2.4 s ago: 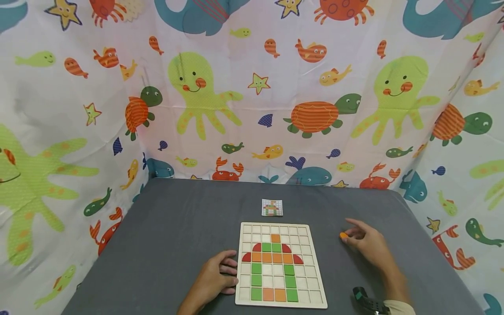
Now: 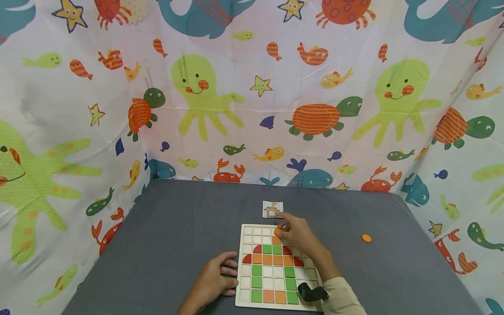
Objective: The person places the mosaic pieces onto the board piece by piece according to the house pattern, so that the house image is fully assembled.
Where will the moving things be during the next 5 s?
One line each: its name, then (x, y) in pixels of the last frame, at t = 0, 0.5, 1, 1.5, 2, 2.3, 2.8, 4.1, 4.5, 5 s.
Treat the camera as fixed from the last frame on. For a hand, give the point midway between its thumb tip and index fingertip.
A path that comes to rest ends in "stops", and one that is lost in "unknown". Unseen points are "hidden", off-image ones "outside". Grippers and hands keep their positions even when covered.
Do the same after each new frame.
round orange mosaic piece: (366, 238) (366, 238) (366, 238) (366, 238) hidden hidden hidden (362, 236) (346, 230) (327, 227)
right hand: (279, 222) (279, 222) (296, 222) (316, 219) (335, 219) (346, 222) (360, 228) (366, 231) (350, 225) (331, 220)

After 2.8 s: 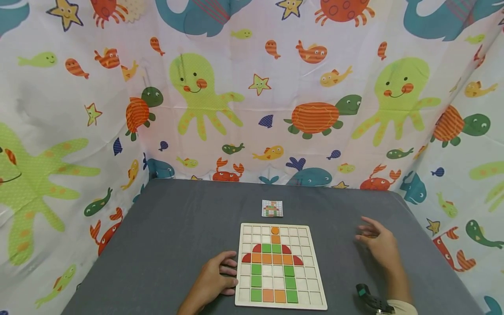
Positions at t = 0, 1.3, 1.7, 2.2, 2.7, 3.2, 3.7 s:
round orange mosaic piece: hidden (362, 235) (346, 228) (326, 226) (309, 229) (297, 230) hidden
right hand: (359, 226) (366, 230) (349, 224) (330, 219) (313, 221) (299, 223) unknown

